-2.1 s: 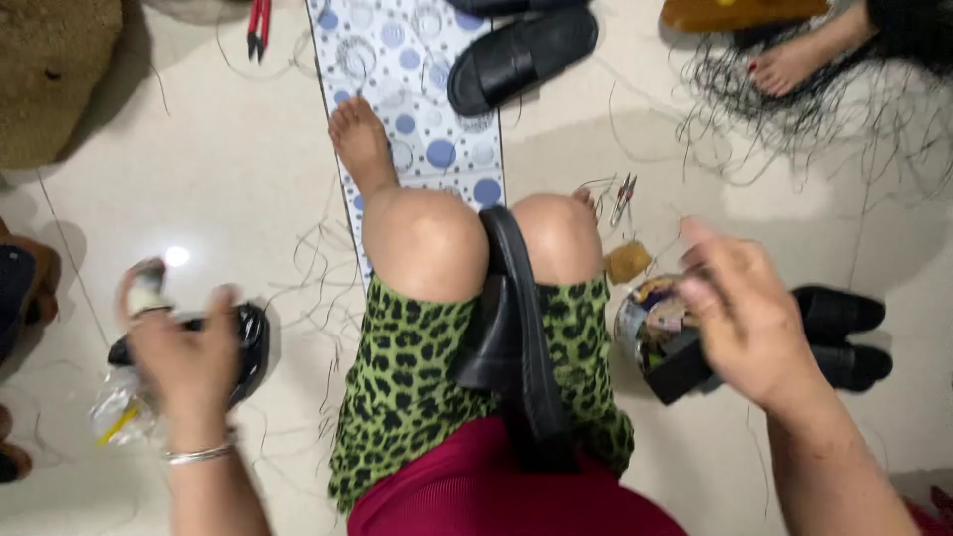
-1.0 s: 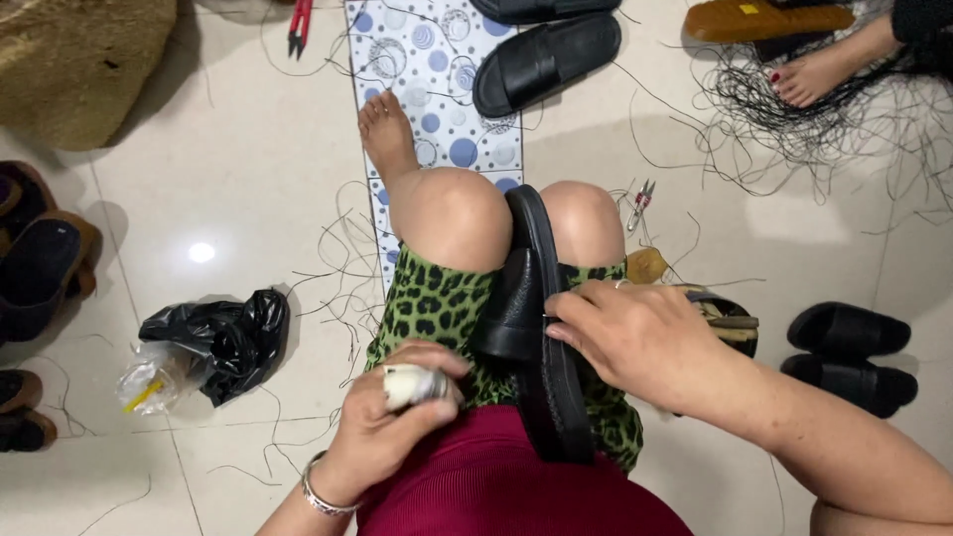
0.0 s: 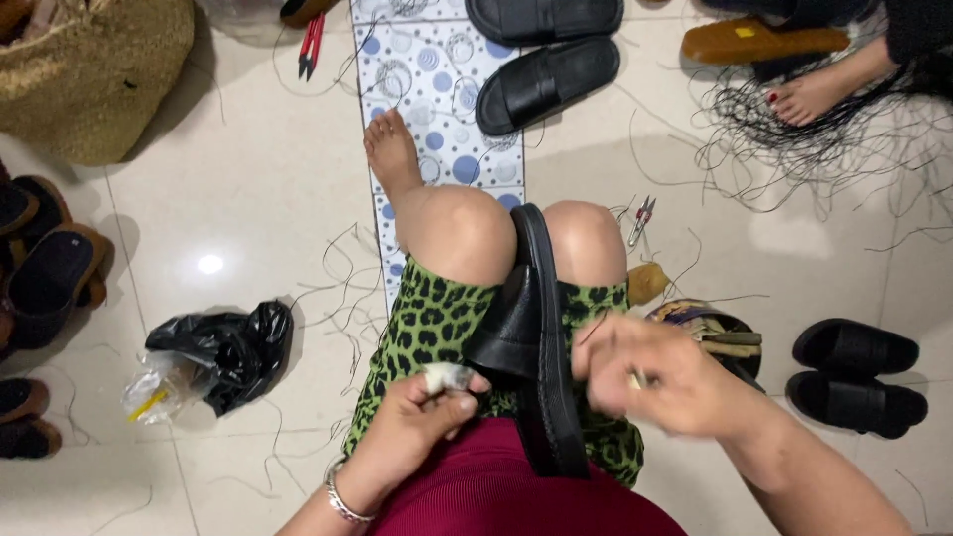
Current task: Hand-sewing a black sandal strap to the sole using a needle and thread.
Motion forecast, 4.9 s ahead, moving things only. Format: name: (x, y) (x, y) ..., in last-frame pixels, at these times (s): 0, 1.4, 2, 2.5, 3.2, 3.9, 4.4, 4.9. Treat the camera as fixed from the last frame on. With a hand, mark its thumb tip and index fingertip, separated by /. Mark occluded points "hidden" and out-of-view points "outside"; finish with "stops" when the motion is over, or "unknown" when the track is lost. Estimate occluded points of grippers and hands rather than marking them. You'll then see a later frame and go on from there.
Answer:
black slide sandal: (533, 339) (533, 339) (533, 339) (533, 339) (530, 321) (531, 348) (524, 360) (524, 368)
wooden-handled sewing awl: (637, 378) hidden (622, 331) (739, 258) (596, 322) hidden hidden hidden
left hand: (473, 407)/(484, 387) (425, 385)/(424, 389) (479, 385)/(439, 408) (351, 374)/(351, 353) (535, 401)/(520, 279) (474, 384)/(461, 364) (503, 405)/(505, 395) (506, 393)/(508, 397)
right hand: (598, 397)/(607, 405) outside/(947, 291) (594, 332)/(568, 355) (702, 267)/(715, 214) (608, 352)/(555, 317) (556, 346)/(561, 332) (556, 343)/(564, 338) (622, 381)/(569, 342)

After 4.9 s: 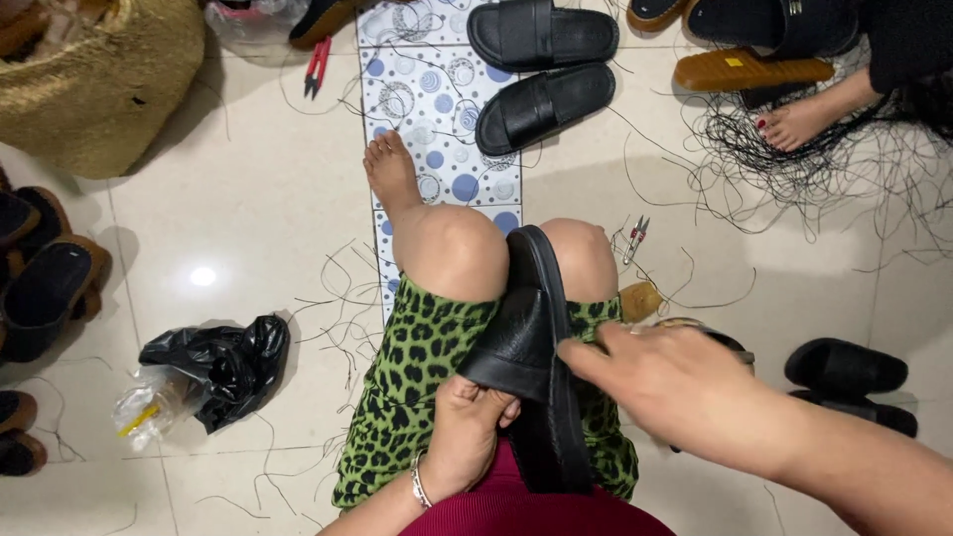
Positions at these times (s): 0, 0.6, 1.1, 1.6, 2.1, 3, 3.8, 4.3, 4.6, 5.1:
black slide sandal: (530, 360) (536, 335) (536, 335) (536, 335) (536, 335) (536, 335) (550, 331) (546, 345) (549, 350) (528, 351)
wooden-handled sewing awl: hidden (663, 377) (595, 351) (740, 306) (706, 297) (646, 280) (609, 328) hidden hidden hidden
left hand: (510, 385)/(512, 389) (432, 380)/(432, 356) (460, 387)/(466, 368) (412, 377)/(423, 365) (464, 438)/(450, 443) (258, 262)/(282, 275) (553, 394)/(545, 280) (518, 380)/(501, 329) (462, 437)/(474, 408) (509, 366)/(507, 360)
right hand: (627, 377)/(577, 336) (619, 394)/(642, 407) (610, 340)/(593, 302) (682, 304)/(679, 290) unknown

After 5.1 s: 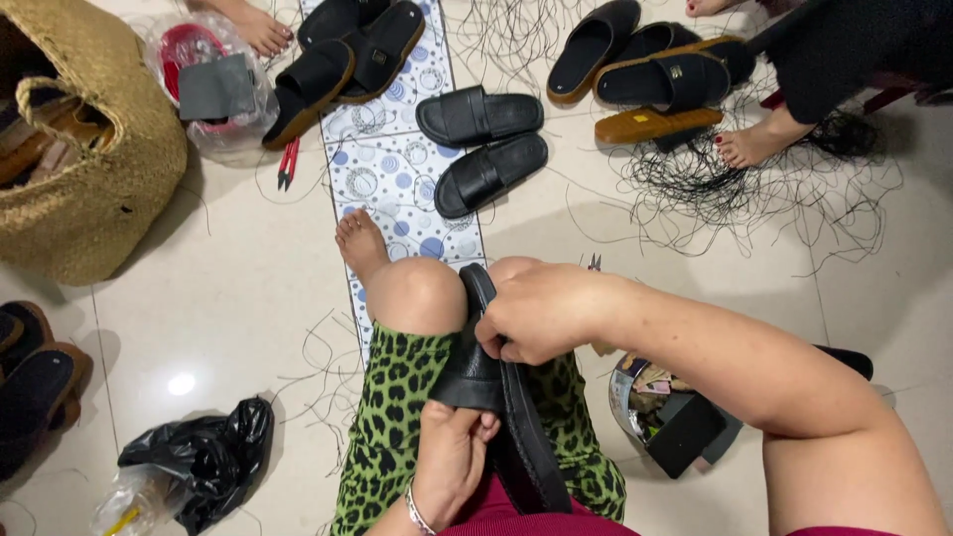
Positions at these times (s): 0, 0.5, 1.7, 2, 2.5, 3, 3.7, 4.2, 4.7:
black slide sandal: (491, 387) (502, 373) (507, 346) (488, 349) (488, 359) (496, 354) stops
wooden-handled sewing awl: hidden (606, 339) hidden hidden hidden (602, 352) (581, 328) (583, 347) (586, 368)
left hand: (481, 406)/(478, 400) (474, 422)/(480, 421) (440, 412)/(436, 406) (442, 428)/(450, 419) (461, 376)/(458, 374) (435, 428)/(437, 419) (390, 425)/(388, 412) (334, 390)/(318, 357) (470, 493)/(480, 478)
right hand: (515, 350)/(507, 350) (632, 356)/(593, 321) (552, 340)/(556, 332) (517, 331)/(529, 327) (508, 334)/(506, 326) (576, 363)/(565, 348) (562, 330)/(566, 324) unknown

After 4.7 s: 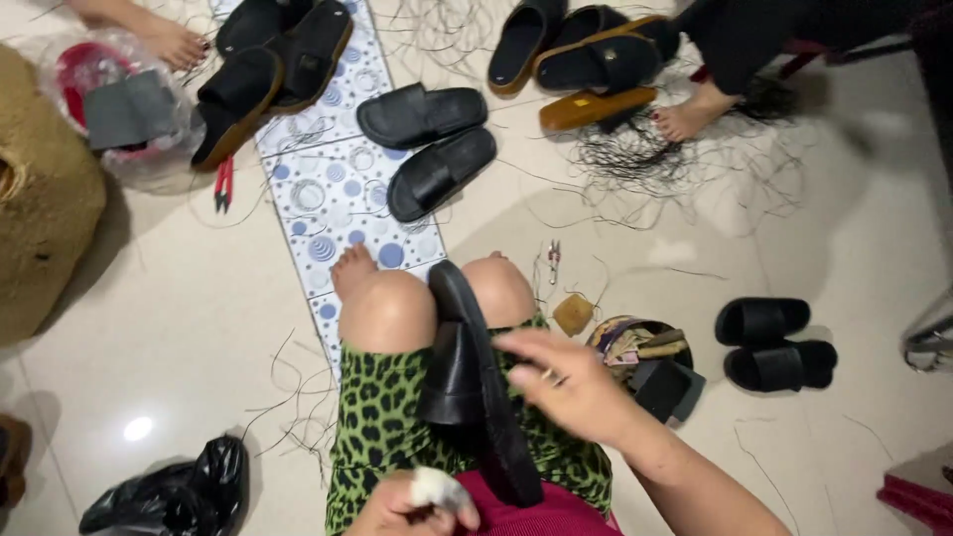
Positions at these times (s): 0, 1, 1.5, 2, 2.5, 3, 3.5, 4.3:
black slide sandal: (472, 383) (472, 383) (460, 377) (457, 365) (450, 364) (457, 367) (446, 381) (429, 402)
wooden-handled sewing awl: (551, 375) (615, 307) (527, 371) (518, 361) hidden hidden hidden (600, 368)
left hand: (450, 526)/(460, 505) (296, 481)/(327, 462) (475, 455)/(444, 342) (475, 427)/(445, 335) (475, 418)/(435, 334) (332, 469)/(368, 449) (433, 407)/(432, 397) (416, 453)/(418, 445)
right hand: (526, 374)/(508, 338) (595, 310)/(601, 279) (532, 398)/(494, 375) (535, 388)/(483, 352) (477, 373)/(474, 360) (469, 353)/(479, 342) (469, 355)/(465, 350) (614, 384)/(581, 350)

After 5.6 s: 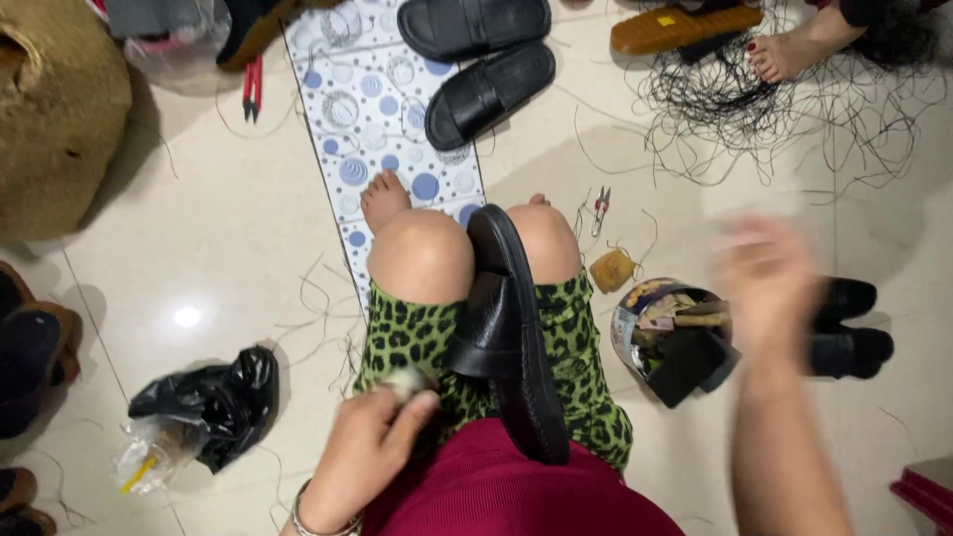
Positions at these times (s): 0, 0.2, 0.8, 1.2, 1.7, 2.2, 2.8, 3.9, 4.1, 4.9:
black slide sandal: (506, 335) (506, 335) (506, 335) (506, 335) (518, 327) (512, 320) (521, 314) (518, 333) (511, 330) (509, 303)
wooden-handled sewing awl: (604, 334) (595, 330) (601, 320) (693, 204) (586, 318) (595, 305) (606, 290) (615, 325) (582, 325) (580, 325)
left hand: (439, 410)/(432, 384) (492, 462)/(502, 447) (447, 433)/(416, 457) (352, 426)/(357, 403) (511, 394)/(512, 294) (526, 379)/(515, 272) (510, 283)/(497, 288) (138, 238)/(114, 228) (449, 288)/(458, 276) (510, 274)/(498, 268)
right hand: (741, 246)/(766, 225) (565, 329)/(551, 293) (564, 330)/(558, 356) (668, 214)/(670, 181) (583, 347)/(540, 318) (533, 315)/(535, 303) (543, 399)/(525, 369) (626, 347)/(629, 312) (572, 339)/(574, 313) (562, 330)/(571, 305)

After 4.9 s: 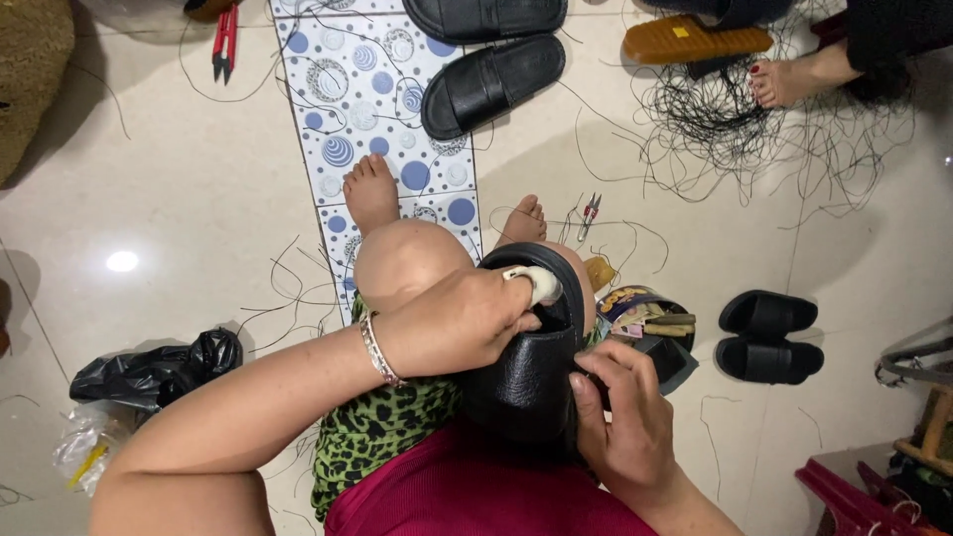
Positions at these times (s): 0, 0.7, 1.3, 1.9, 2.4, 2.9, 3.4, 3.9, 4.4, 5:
black slide sandal: (524, 354) (520, 358) (527, 362) (527, 362) (527, 362) (527, 362) (527, 362) (542, 364) (537, 368) (527, 370)
wooden-handled sewing awl: (590, 372) (701, 427) hidden hidden (625, 393) (621, 388) (616, 382) (611, 377) (587, 373) (572, 373)
black sewing thread: hidden hidden (414, 286) (313, 269) (463, 305) (462, 293) (460, 276) (459, 278) (459, 278) hidden
left hand: (528, 325)/(516, 318) (512, 330)/(512, 320) (359, 261)/(358, 246) (150, 241)/(134, 239) (456, 385)/(426, 391) (460, 241)/(511, 257) (470, 354)/(403, 264) (548, 451)/(563, 341) (560, 435)/(566, 343) (489, 333)/(490, 329)
right hand: (574, 381)/(587, 358) (677, 456)/(672, 377) (617, 354)/(604, 337) unknown

